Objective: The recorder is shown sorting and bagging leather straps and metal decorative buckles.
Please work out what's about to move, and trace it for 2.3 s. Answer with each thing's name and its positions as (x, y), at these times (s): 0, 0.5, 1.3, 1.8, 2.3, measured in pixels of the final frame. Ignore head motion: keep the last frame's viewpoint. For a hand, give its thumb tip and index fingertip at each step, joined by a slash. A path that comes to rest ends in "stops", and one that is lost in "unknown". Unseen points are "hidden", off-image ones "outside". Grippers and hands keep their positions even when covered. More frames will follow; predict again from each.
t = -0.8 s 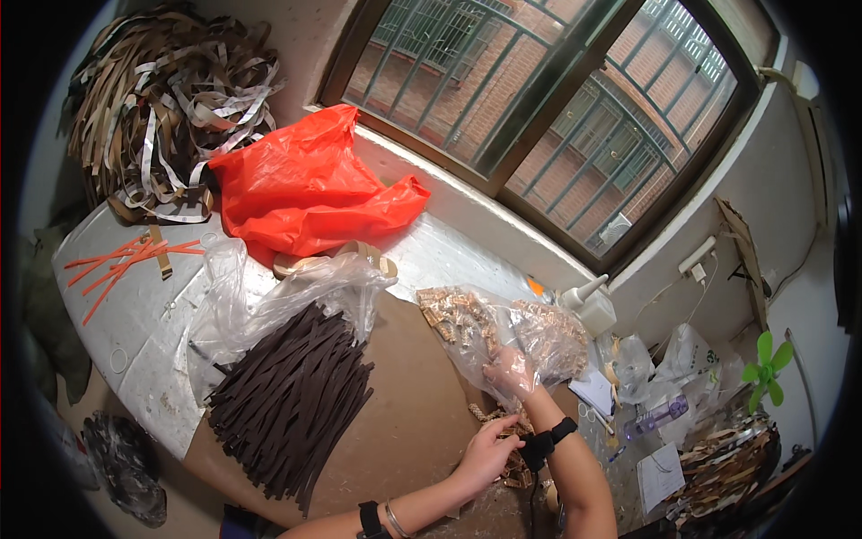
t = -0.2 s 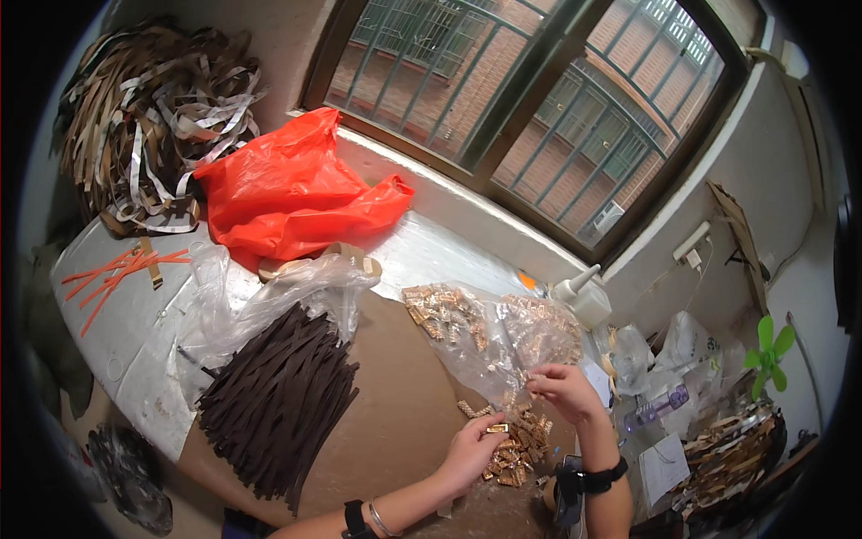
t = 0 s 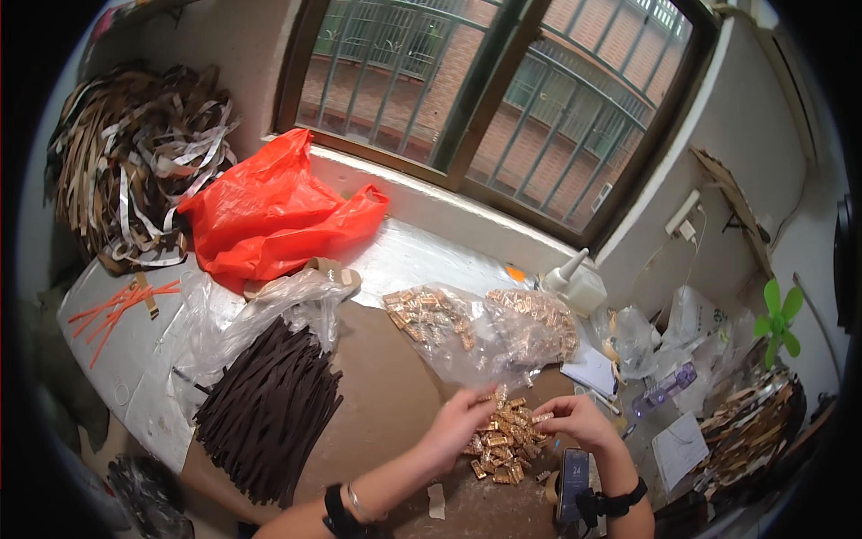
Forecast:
bundle of dark brown leather straps: (269, 407) (269, 407) (285, 405) (311, 393) (307, 380)
crumpled clear plastic strap bag: (263, 313) (263, 313) (263, 313) (309, 317) (325, 310)
left hand: (496, 401)/(497, 383) (484, 344)/(489, 311) (268, 413)/(245, 369) (299, 434)/(300, 374) (287, 416)/(284, 406)
right hand: (539, 422)/(534, 413) (536, 402)/(538, 389) (496, 412)/(497, 402) (512, 474)/(517, 457) (498, 506)/(500, 494)

